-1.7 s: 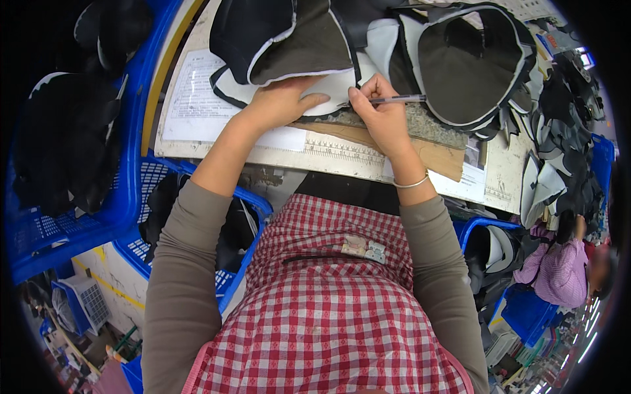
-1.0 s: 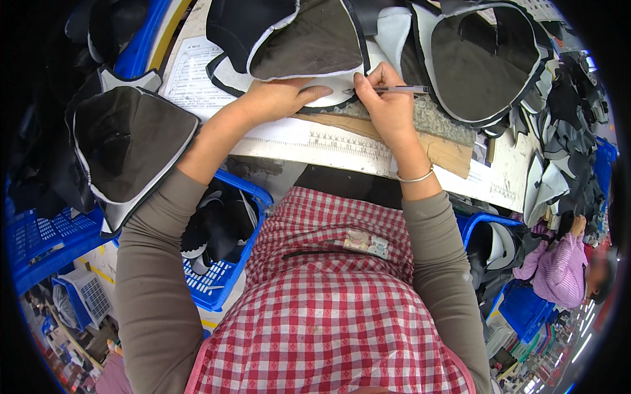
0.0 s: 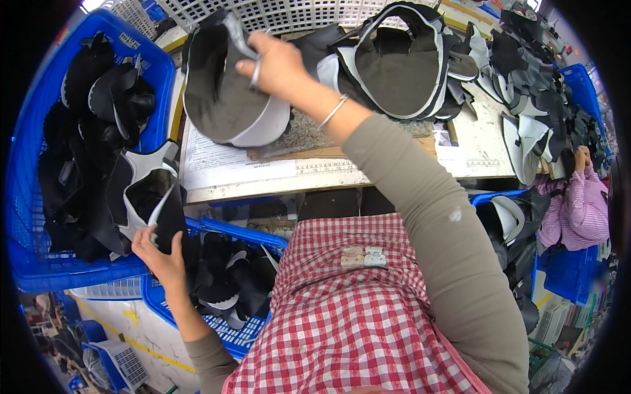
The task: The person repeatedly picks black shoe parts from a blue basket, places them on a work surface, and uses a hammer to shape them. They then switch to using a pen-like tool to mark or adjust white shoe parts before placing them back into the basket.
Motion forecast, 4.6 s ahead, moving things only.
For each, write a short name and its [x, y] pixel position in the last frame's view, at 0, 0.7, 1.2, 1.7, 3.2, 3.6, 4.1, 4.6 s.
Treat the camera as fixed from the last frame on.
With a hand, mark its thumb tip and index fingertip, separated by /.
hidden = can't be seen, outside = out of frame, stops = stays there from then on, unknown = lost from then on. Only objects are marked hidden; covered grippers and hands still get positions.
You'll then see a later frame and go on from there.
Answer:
pen: [256, 73] [357, 49] [367, 118] [339, 119] hidden [475, 68] [467, 97] [386, 221]
black shoe upper with olive and white lining: [235, 84] [327, 52] [381, 82] stops
black shoe upper with olive and white lining: [148, 202] [150, 137] [259, 100] [263, 114] outside [466, 35] [457, 46] [457, 46]
black shoe upper with olive and white lining: hidden hidden hidden hidden [195, 89] [377, 0] [382, 30] [382, 30]
left hand: [176, 233]/[154, 227] [140, 125]/[129, 126] [300, 134]/[303, 118] [298, 128]/[310, 114] [132, 134]/[94, 123] [294, 2]/outside [306, 118]/[302, 95] [298, 127]/[299, 111]
right hand: [241, 67]/[254, 44] [355, 41]/[372, 29] [332, 119]/[330, 120] [312, 122]/[325, 124] [440, 10]/[439, 19] [472, 47]/[468, 52] [464, 84]/[454, 83] [377, 216]/[377, 206]

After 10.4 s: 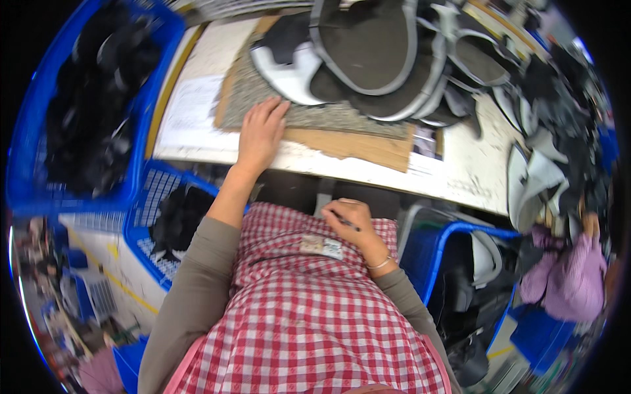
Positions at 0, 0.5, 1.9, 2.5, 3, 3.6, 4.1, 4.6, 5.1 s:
pen: [343, 221] [360, 211] [337, 213] [556, 247] [368, 198] [428, 174] [396, 154] [342, 121] [309, 88]
black shoe upper with olive and white lining: hidden [89, 160] [145, 79] [244, 47] [242, 59] [269, 48] [305, 88] [253, 80] [249, 55]
black shoe upper with gray edging: hidden hidden hidden hidden hidden hidden [183, 54] [211, 34] [173, 94]
left hand: [278, 122]/[281, 104] [106, 153]/[91, 152] [155, 92]/[158, 81] [203, 52]/[217, 36] [198, 57]/[210, 56] [241, 50]/[238, 38] [268, 121]/[273, 97] [176, 49]/[190, 25] [181, 119]/[190, 88]
right hand: [325, 213]/[328, 212] [338, 201]/[337, 206] [310, 203]/[309, 205] [556, 231]/[547, 214] [343, 183]/[343, 183] [405, 137]/[407, 129] [366, 133]/[390, 124] [286, 98]/[290, 98] [282, 75]/[280, 77]

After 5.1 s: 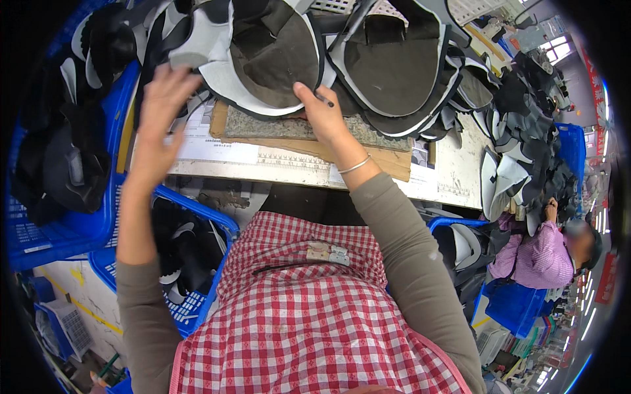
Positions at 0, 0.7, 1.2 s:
pen: [321, 98] [336, 108] [334, 110]
black shoe upper with olive and white lining: [258, 54] [253, 67] [256, 72]
left hand: [173, 125]/[192, 86] [289, 87]/[287, 78] [289, 90]/[285, 79]
right hand: [295, 81]/[289, 83] [305, 98]/[317, 106] [304, 102]/[317, 110]

